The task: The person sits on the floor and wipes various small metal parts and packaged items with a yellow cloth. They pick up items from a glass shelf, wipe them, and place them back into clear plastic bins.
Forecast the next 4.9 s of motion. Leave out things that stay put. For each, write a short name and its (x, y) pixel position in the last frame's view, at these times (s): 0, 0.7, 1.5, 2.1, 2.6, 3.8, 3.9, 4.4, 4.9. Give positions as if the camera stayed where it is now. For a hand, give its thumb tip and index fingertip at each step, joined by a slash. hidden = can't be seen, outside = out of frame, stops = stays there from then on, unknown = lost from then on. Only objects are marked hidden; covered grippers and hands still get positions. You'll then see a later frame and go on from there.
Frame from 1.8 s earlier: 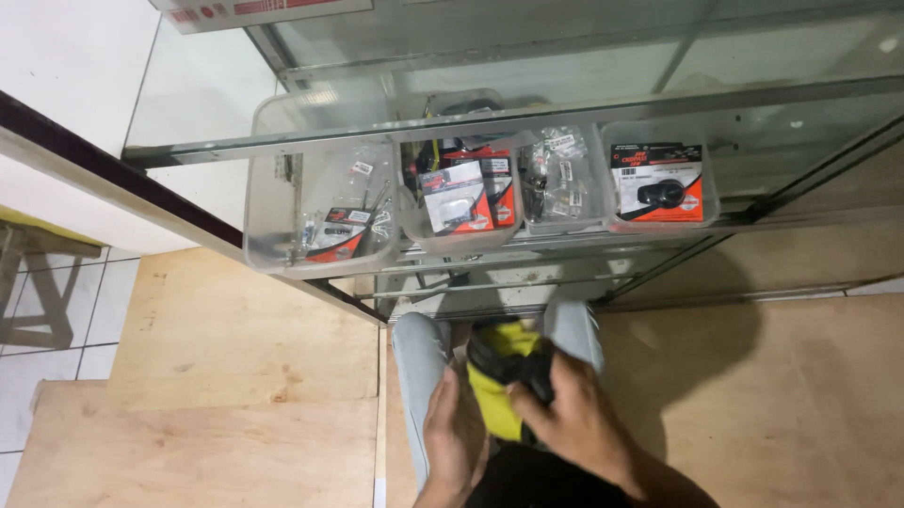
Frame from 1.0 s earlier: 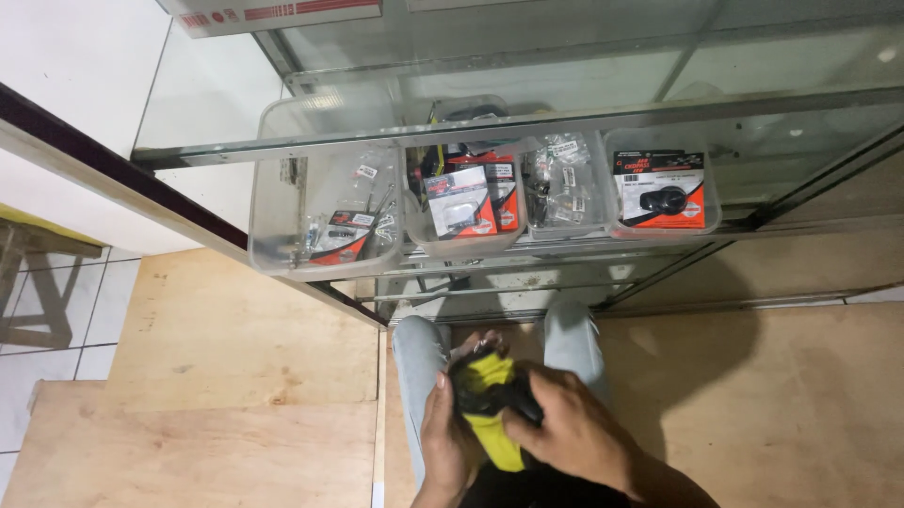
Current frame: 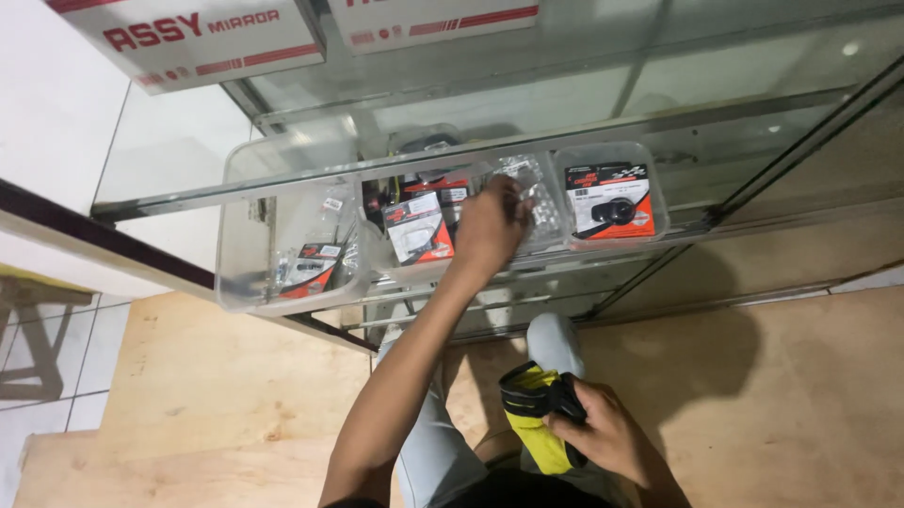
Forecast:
yellow cloth with black trim: (540, 412) (534, 414) (535, 415) (545, 408) (534, 374) (502, 425) (486, 417) (489, 417) (501, 411)
small clear bag of metal parts: (517, 186) (504, 222) stops
small clear bag of metal parts: (280, 272) (278, 264) (275, 255) (438, 382) (476, 410) (454, 386) (453, 385) (452, 385) (454, 398)
left hand: (520, 207)/(515, 193) (314, 277)/(299, 275) (291, 278)/(252, 241) (438, 399)/(441, 389) (472, 430)/(471, 419) (437, 402)/(454, 421) (455, 421)/(475, 414) (440, 407)/(462, 422) (450, 411)/(467, 419)
right hand: (551, 423)/(549, 406) (545, 425)/(536, 400) (545, 428)/(535, 405) (553, 423)/(547, 395) (538, 393)/(544, 361) (520, 443)/(520, 398) (505, 436)/(507, 406) (510, 437)/(512, 403) (517, 434)/(520, 392)

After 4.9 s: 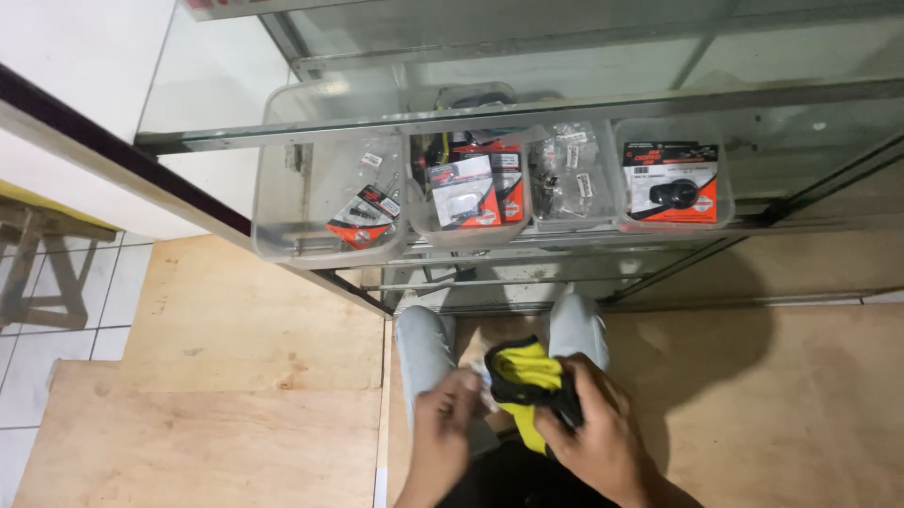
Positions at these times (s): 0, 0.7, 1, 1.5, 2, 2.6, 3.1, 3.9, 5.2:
yellow cloth with black trim: (528, 385) (542, 340) (515, 385) (518, 390) (519, 390) (518, 372) (521, 383) (565, 345) (547, 400)
small clear bag of metal parts: (477, 370) (537, 429) (513, 397) (474, 347) (465, 351) (472, 364) (478, 375) (483, 365) (493, 379)
left hand: (476, 382)/(491, 391) (515, 427)/(527, 433) (477, 376)/(497, 366) (463, 369)/(486, 371) (455, 368)/(474, 380) (487, 390)/(504, 386) (477, 390)/(494, 371) (463, 380)/(484, 369) (486, 409)/(470, 354)
right hand: (544, 409)/(550, 368) (551, 366)/(563, 323) (532, 410)/(537, 368) (534, 416)/(538, 373) (534, 418)/(539, 371) (530, 387)/(537, 356) (532, 404)/(536, 366) (567, 364)/(577, 334) (553, 417)/(545, 375)

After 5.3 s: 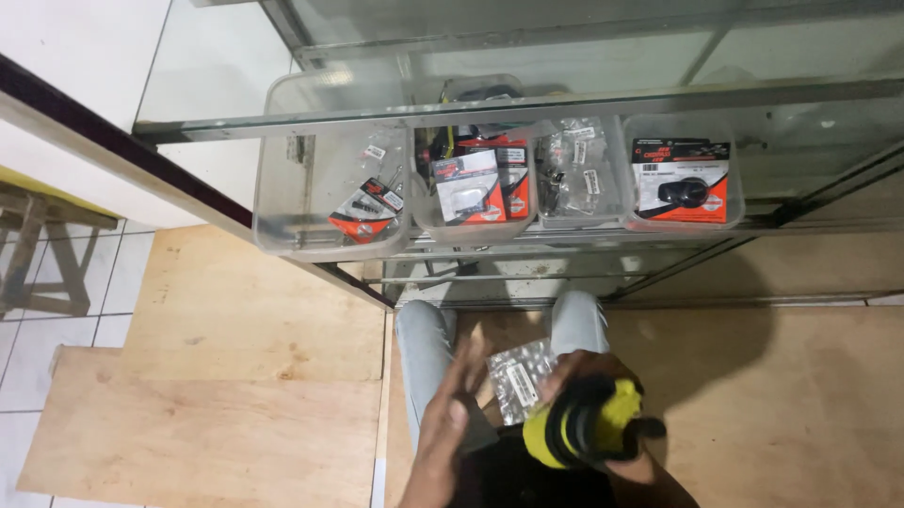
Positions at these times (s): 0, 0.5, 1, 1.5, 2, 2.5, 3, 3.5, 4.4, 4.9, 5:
yellow cloth with black trim: (585, 422) (561, 405) (500, 410) (520, 392) (552, 339) (559, 338) (561, 335) (556, 363) (516, 390) (518, 390) (495, 402)
small clear bag of metal parts: (521, 381) (482, 357) (486, 360) (477, 375) (494, 385) (493, 382) (487, 376) (452, 359) (460, 354) (461, 364) (468, 364)
left hand: (461, 401)/(474, 337) (469, 376)/(487, 354) (487, 392)/(501, 375) (473, 394)/(492, 396) (479, 397)/(496, 385) (477, 392)/(494, 386) (471, 389)/(485, 374) (438, 372)/(460, 356) (451, 366)/(473, 379) (444, 373)/(466, 373) (465, 383)/(485, 378)
right hand: (584, 427)/(573, 391) (568, 440)/(585, 373) (506, 439)/(505, 428) (501, 436)/(513, 419) (566, 348)/(554, 342) (569, 347)/(574, 312) (572, 358)/(576, 314) (568, 386)/(567, 344) (532, 417)/(530, 367) (513, 424)/(521, 414) (478, 427)/(492, 427)

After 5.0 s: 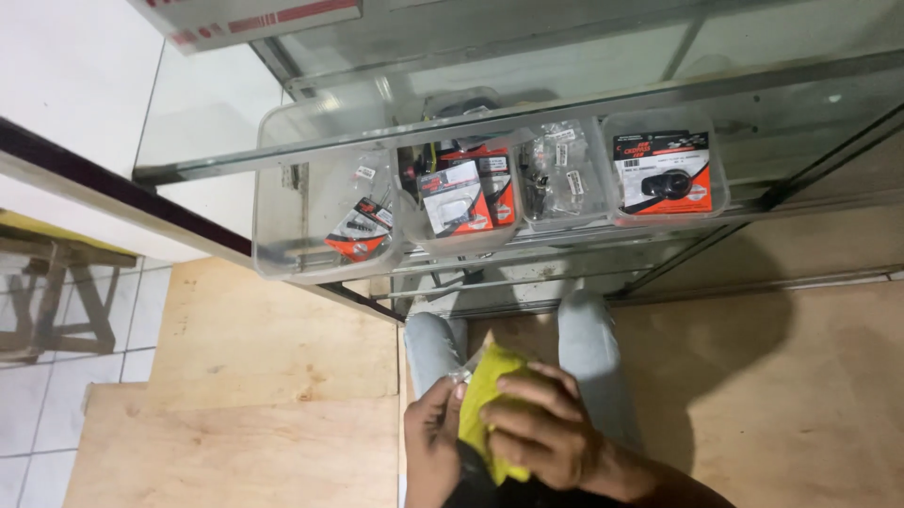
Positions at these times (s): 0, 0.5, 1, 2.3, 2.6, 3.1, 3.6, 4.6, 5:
yellow cloth with black trim: (492, 409) (526, 377) (539, 351) (515, 355) (486, 424) (489, 414) (516, 372) (560, 343) (539, 385)
small clear bag of metal parts: (465, 373) (460, 391) (465, 382) (481, 402) (478, 402) (475, 400) (471, 399) (466, 388) (469, 395)
left hand: (462, 392)/(483, 386) (448, 399)/(472, 388) (450, 394)/(473, 380) (474, 412)/(480, 378) (496, 426)/(490, 379) (470, 440)/(490, 391) (472, 405)/(487, 387) (449, 399)/(472, 388) (458, 408)/(479, 397)
right hand: (476, 435)/(490, 434) (510, 407)/(524, 402) (515, 369)/(545, 363) (517, 380)/(514, 366) (463, 458)/(477, 456) (485, 454)/(486, 443) (519, 409)/(512, 390) (553, 355)/(561, 357) (510, 411)/(528, 415)

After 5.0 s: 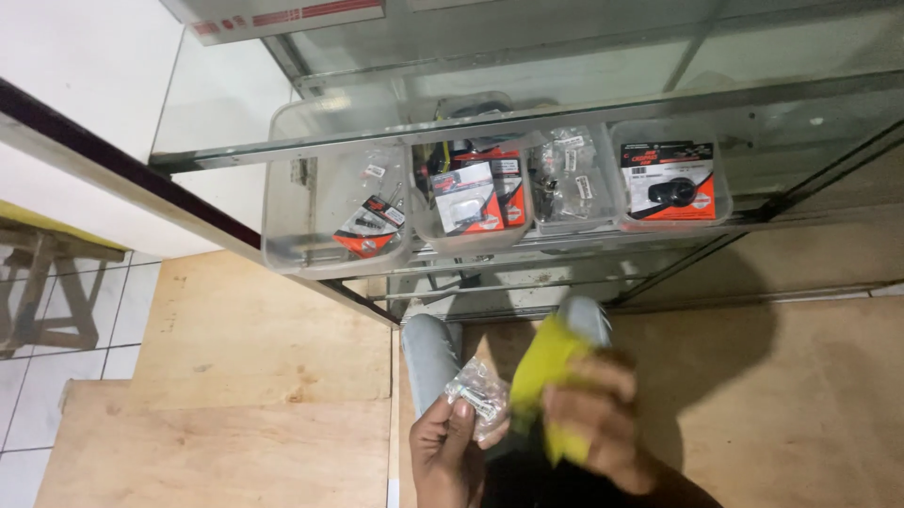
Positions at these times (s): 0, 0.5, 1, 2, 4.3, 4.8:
yellow cloth with black trim: (548, 384) (556, 340) (544, 374) (494, 418) (493, 454) (592, 444)
small clear bag of metal parts: (477, 394) (478, 388) (488, 381) hidden (461, 361) (563, 154)
left hand: (467, 406)/(487, 395) (462, 398)/(486, 385) (480, 395)/(498, 373) (498, 422)/(493, 386) (444, 369)/(462, 358) (562, 186)/(562, 163)
right hand: (518, 410)/(538, 413) (552, 357)/(556, 354) (525, 411)/(541, 405) (480, 458)/(487, 453) (513, 457)/(507, 455) (618, 473)/(592, 459)

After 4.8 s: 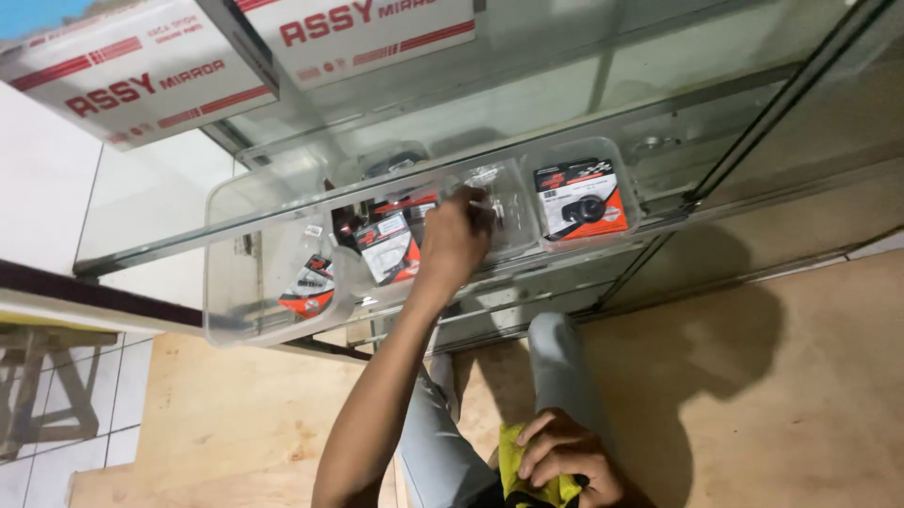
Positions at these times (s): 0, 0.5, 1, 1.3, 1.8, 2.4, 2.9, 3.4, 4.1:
yellow cloth with black trim: (531, 471) (525, 454) (527, 459) (527, 452) (463, 414) (432, 494) (451, 420) (455, 411) (474, 444)
orange, black and white parts packet: (308, 286) (308, 286) (323, 278) (262, 284) (398, 432) (389, 419) (415, 441) (407, 448) (376, 417)
left hand: (481, 221)/(479, 198) (415, 296)/(420, 264) (326, 298)/(305, 285) (273, 299)/(264, 284) (409, 449)/(410, 429) (403, 439)/(403, 422) (428, 471)/(423, 446) (430, 474)/(424, 447) (398, 435)/(375, 410)
right hand: (552, 499)/(537, 486) (536, 473)/(543, 470) (531, 484)/(543, 476) (554, 473)/(544, 463) (456, 457)/(451, 456) outside (467, 426)/(447, 405) (474, 422)/(455, 397) (486, 460)/(481, 412)

